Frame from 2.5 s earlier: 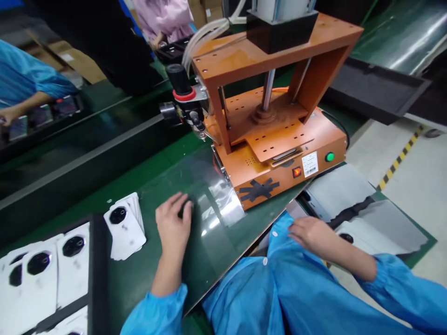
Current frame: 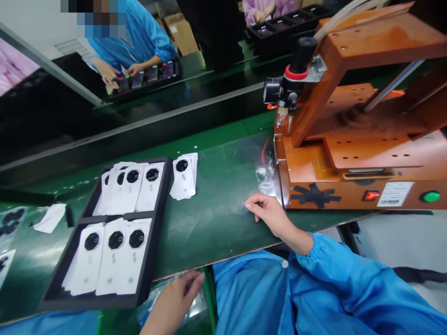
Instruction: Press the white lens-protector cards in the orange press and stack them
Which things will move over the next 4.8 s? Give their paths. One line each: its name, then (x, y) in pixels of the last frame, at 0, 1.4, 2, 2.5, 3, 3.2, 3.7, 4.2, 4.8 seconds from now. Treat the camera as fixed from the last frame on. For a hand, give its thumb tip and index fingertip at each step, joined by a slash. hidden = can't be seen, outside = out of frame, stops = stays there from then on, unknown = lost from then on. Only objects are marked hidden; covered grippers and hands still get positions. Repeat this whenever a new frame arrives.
white card with black lens: (184, 178) (234, 218) (237, 217) (237, 217) (236, 217) (236, 218) (312, 270) (324, 258) (334, 256)
clear plastic film: (241, 204) (235, 191) (229, 202) (229, 203) (230, 202) hidden hidden hidden hidden
right hand: (244, 205)/(245, 207) (240, 188)/(240, 192) (228, 199)/(230, 203) (230, 197)/(232, 201) (236, 204)/(233, 196) (244, 254)/(238, 230) (341, 305)/(324, 288) (351, 292)/(338, 277) (360, 289)/(353, 270)

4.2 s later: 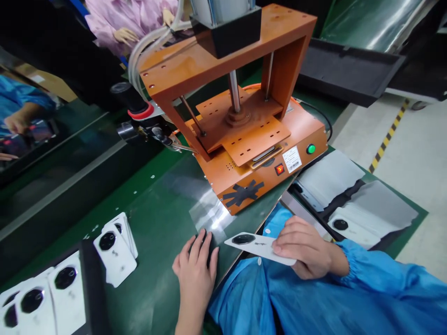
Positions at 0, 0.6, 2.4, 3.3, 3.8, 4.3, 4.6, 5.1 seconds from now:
white card with black lens: hidden hidden (278, 252) (289, 219) (353, 216) (351, 230) (340, 229) hidden
white card with black lens: (261, 248) (263, 242) (253, 145) (263, 154) stops
left hand: (214, 250)/(211, 234) (203, 259)/(198, 241) (249, 254)/(257, 260) (252, 231)/(252, 230) (281, 253)/(283, 229) (269, 271)/(276, 259) (192, 268)/(191, 258) (198, 258)/(194, 253)
right hand: (289, 261)/(272, 259) (291, 255)/(275, 247) (260, 152)/(252, 151) (314, 174)/(308, 164) (340, 220)/(337, 217) (352, 226)/(356, 228) (270, 240)/(272, 240) (198, 253)/(195, 252)

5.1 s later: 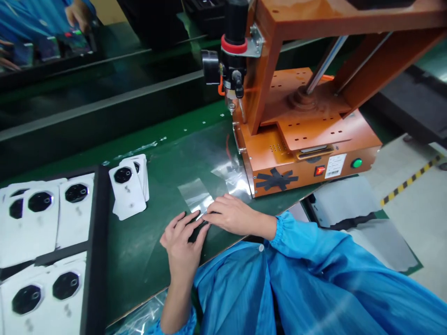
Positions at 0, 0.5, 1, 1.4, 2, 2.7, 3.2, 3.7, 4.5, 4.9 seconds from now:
white card with black lens: (128, 190) (128, 190) (129, 189) (178, 203) (207, 217) (207, 214) (207, 214) (206, 215) (288, 222) (364, 212)
clear plastic film: (203, 210) (216, 223) (228, 220) (220, 231) (199, 200) (197, 200) (197, 200) (196, 201) hidden hidden
left hand: (206, 224)/(204, 219) (195, 232)/(209, 217) (139, 209)/(135, 195) (170, 231)/(169, 215) (218, 238)/(212, 221) (220, 234)/(212, 218) (220, 234)/(211, 218) (226, 237)/(212, 219) (248, 193)/(243, 182) (315, 166)/(290, 158)
right hand: (211, 220)/(206, 218) (223, 233)/(224, 232) (236, 224)/(236, 227) (226, 239)/(228, 239) (204, 197)/(207, 200) (199, 194)/(202, 197) (201, 195)/(204, 198) (214, 203)/(212, 194) (314, 244)/(298, 231) (387, 244)/(378, 231)

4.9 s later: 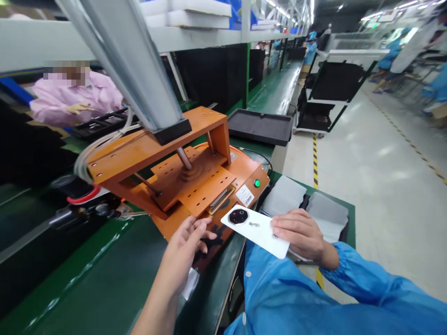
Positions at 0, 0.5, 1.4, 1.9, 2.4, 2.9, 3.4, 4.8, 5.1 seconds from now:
white card with black lens: (221, 199) (221, 199) (221, 199) (221, 199) (221, 199) (216, 220) (236, 274) (306, 228) (314, 243)
white card with black lens: (256, 230) (253, 216) (261, 210) (259, 210) (259, 208) (228, 189) (209, 188) (219, 196) (219, 196)
right hand: (286, 237)/(275, 233) (272, 231)/(267, 231) (285, 223)/(274, 219) (283, 223)/(273, 219) (284, 220)/(273, 216) (239, 192)/(228, 191) (219, 189)/(212, 191) (300, 229)/(300, 228) (320, 242)/(318, 241)

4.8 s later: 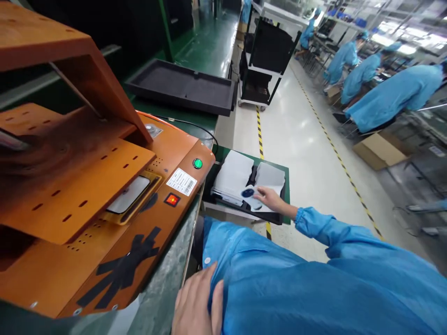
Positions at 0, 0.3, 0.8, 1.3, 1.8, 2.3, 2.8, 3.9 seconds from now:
white card with black lens: (253, 197) (261, 206) stops
left hand: (218, 285)/(215, 262) (224, 289)/(227, 275) outside outside outside unknown
right hand: (249, 199)/(249, 198) (265, 204)/(263, 203) (193, 285)/(180, 298) outside outside outside outside outside

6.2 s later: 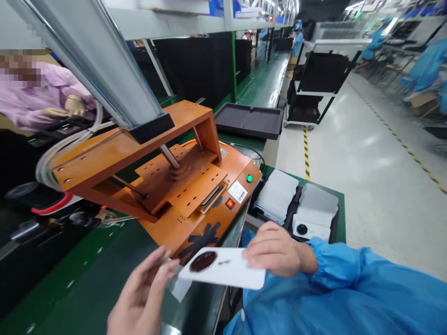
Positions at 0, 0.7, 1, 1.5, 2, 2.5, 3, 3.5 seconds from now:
white card with black lens: (213, 195) (213, 195) (213, 195) (213, 195) (213, 195) (204, 198) (232, 254) (248, 271)
white card with black lens: (222, 267) (254, 219) (257, 211) (260, 208) (260, 203) (252, 193) (204, 184) (197, 190)
left hand: (173, 256)/(167, 241) (192, 224)/(188, 215) (195, 221)/(189, 214) (197, 221)/(188, 214) (198, 218)/(195, 217) (203, 190)/(198, 191) (225, 284)/(230, 296) (234, 304)/(240, 317)
right hand: (264, 269)/(249, 266) (283, 225)/(276, 222) (285, 219)/(277, 218) (288, 214)/(278, 214) (284, 206)/(277, 208) (276, 201)/(268, 201) (223, 186)/(212, 187) (207, 193)/(202, 192)

